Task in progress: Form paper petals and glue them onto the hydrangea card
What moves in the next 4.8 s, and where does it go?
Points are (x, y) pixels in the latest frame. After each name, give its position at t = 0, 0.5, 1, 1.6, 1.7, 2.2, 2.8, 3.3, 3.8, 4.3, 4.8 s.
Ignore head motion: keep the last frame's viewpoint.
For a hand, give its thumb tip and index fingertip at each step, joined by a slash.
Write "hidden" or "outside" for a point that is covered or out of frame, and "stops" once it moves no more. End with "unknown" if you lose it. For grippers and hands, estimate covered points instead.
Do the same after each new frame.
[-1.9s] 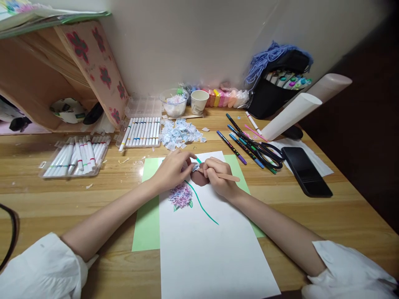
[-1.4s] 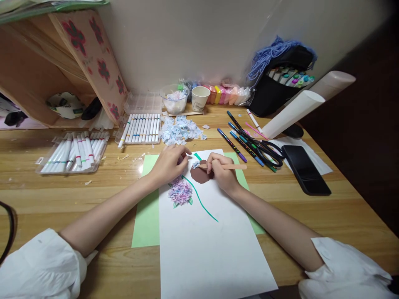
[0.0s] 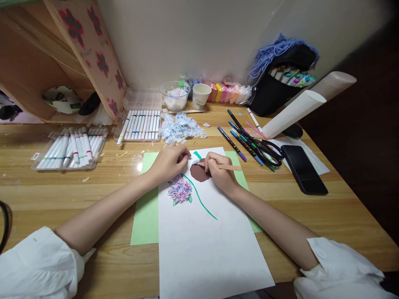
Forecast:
wooden craft stick: (219, 166) (227, 168) (228, 169) (228, 170) (228, 170) (229, 170) (229, 170) (229, 170) (229, 171) (224, 171) (220, 169)
pale blue paper petal: hidden hidden hidden hidden hidden (183, 141) (183, 149) (184, 151) (190, 157) (196, 164) (195, 163)
left hand: (187, 156)/(190, 159) (175, 140)/(174, 139) (178, 138)/(176, 142) (179, 148)/(178, 151) (180, 149)/(179, 152) (181, 145)/(179, 148) (182, 152)/(182, 153) (181, 152)/(182, 154) (187, 155)/(186, 158) (191, 162)/(190, 165) (186, 154)/(184, 157)

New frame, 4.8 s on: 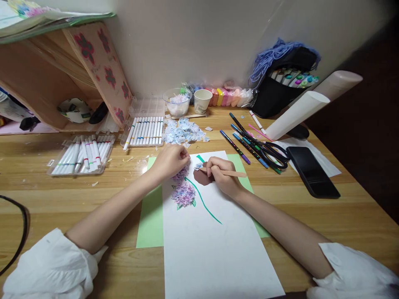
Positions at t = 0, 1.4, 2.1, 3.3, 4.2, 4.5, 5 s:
pale blue paper petal: hidden hidden (181, 144) (200, 169) stops
left hand: (189, 158)/(187, 161) (180, 139)/(180, 141) (182, 143)/(180, 145) (197, 173)/(198, 175) (193, 169)/(193, 173) (188, 164)/(187, 168) (186, 163)/(186, 167)
right hand: (212, 167)/(212, 176) (215, 167)/(216, 176) (217, 166)/(217, 177) (219, 169)/(218, 181) (211, 167)/(213, 177) stops

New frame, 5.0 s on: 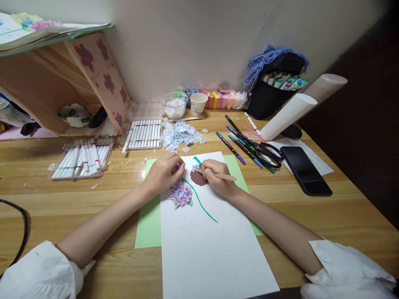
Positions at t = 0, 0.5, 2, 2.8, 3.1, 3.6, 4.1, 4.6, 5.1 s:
pale blue paper petal: hidden (176, 148) (198, 171) (196, 169) hidden hidden hidden hidden hidden
left hand: (183, 165)/(182, 169) (176, 149)/(176, 150) (194, 170)/(192, 172) (186, 163)/(184, 166) (177, 155)/(176, 157) (176, 145)/(172, 144) (173, 139)/(171, 141) (173, 143)/(171, 145) (173, 143)/(172, 144)

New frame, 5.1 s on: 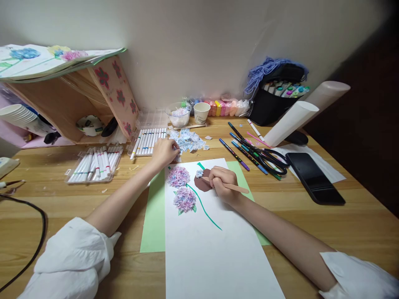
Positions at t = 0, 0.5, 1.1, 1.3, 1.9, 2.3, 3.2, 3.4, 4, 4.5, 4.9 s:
wooden craft stick: (226, 185) (226, 185) (225, 187) (222, 187) (218, 189) (217, 187) (216, 187) (217, 187) (223, 192) (227, 191) (225, 194)
pale blue paper petal: (178, 150) (177, 147) (194, 180) (196, 177) (198, 176) (198, 175) (198, 175) hidden hidden hidden hidden
pale blue paper petal: hidden hidden hidden hidden hidden hidden hidden hidden (186, 151) (194, 179) (197, 183)
left hand: (178, 150)/(177, 150) (179, 145)/(177, 146) (192, 179)/(193, 175) (192, 176)/(194, 171) (192, 173)/(197, 169) (192, 172)/(196, 169) (192, 170)/(195, 166) (186, 157)/(187, 156) (185, 149)/(185, 152) (192, 181)/(190, 183) (195, 181)/(191, 183)
right hand: (214, 176)/(215, 188) (215, 176)/(216, 188) (214, 179)/(215, 190) (210, 180)/(212, 191) (205, 179)/(208, 190) (205, 178)/(208, 189) (205, 178)/(208, 188) (206, 178)/(210, 188) (209, 180)/(214, 192) stops

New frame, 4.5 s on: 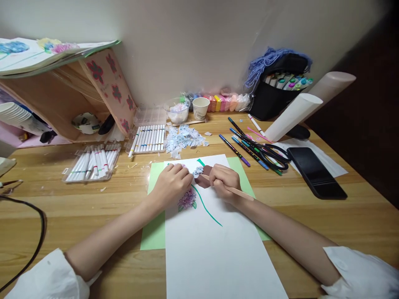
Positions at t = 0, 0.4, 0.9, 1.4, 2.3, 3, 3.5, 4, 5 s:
wooden craft stick: (228, 188) (225, 190) (225, 189) (221, 188) (218, 182) (218, 179) (224, 183) (227, 185) (223, 187)
pale blue paper petal: hidden hidden hidden hidden hidden hidden (176, 155) (178, 155) (196, 175)
left hand: (191, 178)/(189, 180) (195, 178)/(191, 180) (193, 177)/(191, 180) (193, 173)/(191, 176) (193, 170)/(190, 173) (175, 151)/(173, 153) (175, 154)/(172, 155) (182, 155)/(178, 156) (191, 174)/(194, 172)
right hand: (213, 176)/(216, 188) (212, 178)/(214, 191) (210, 178)/(214, 190) (207, 177)/(211, 189) (205, 175)/(209, 185) (208, 173)/(211, 182) (211, 175)/(215, 186) (215, 175)/(216, 187) (210, 179)/(213, 188)

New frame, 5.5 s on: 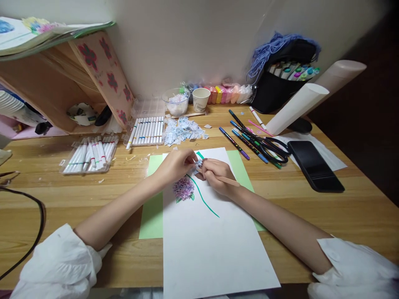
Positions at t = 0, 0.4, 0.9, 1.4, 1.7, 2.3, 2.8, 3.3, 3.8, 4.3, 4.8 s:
wooden craft stick: (219, 178) (217, 175) (221, 173) (222, 176) (223, 177) (223, 175) (224, 175) (224, 175) (227, 174) (221, 180) (217, 177)
pale blue paper petal: hidden hidden hidden hidden hidden (175, 146) (176, 140) (175, 134) (191, 160) (195, 169) (194, 167)
left hand: (192, 165)/(197, 163) (190, 164)/(195, 162) (175, 147)/(176, 147) (176, 143)/(174, 144) (174, 139)/(174, 142) (176, 140)/(174, 143) (177, 141)/(176, 138) (176, 135)/(174, 128) (191, 161)/(189, 154) (192, 167)/(195, 165) (184, 155)/(185, 157)
right hand: (207, 170)/(209, 179) (205, 168)/(209, 176) (208, 167)/(213, 176) (209, 168)/(213, 179) (211, 168)/(214, 179) (211, 168)/(213, 178) (212, 168)/(213, 179) (212, 168)/(214, 178) (216, 166)/(215, 177) (208, 172)/(209, 183) (204, 170)/(208, 179)

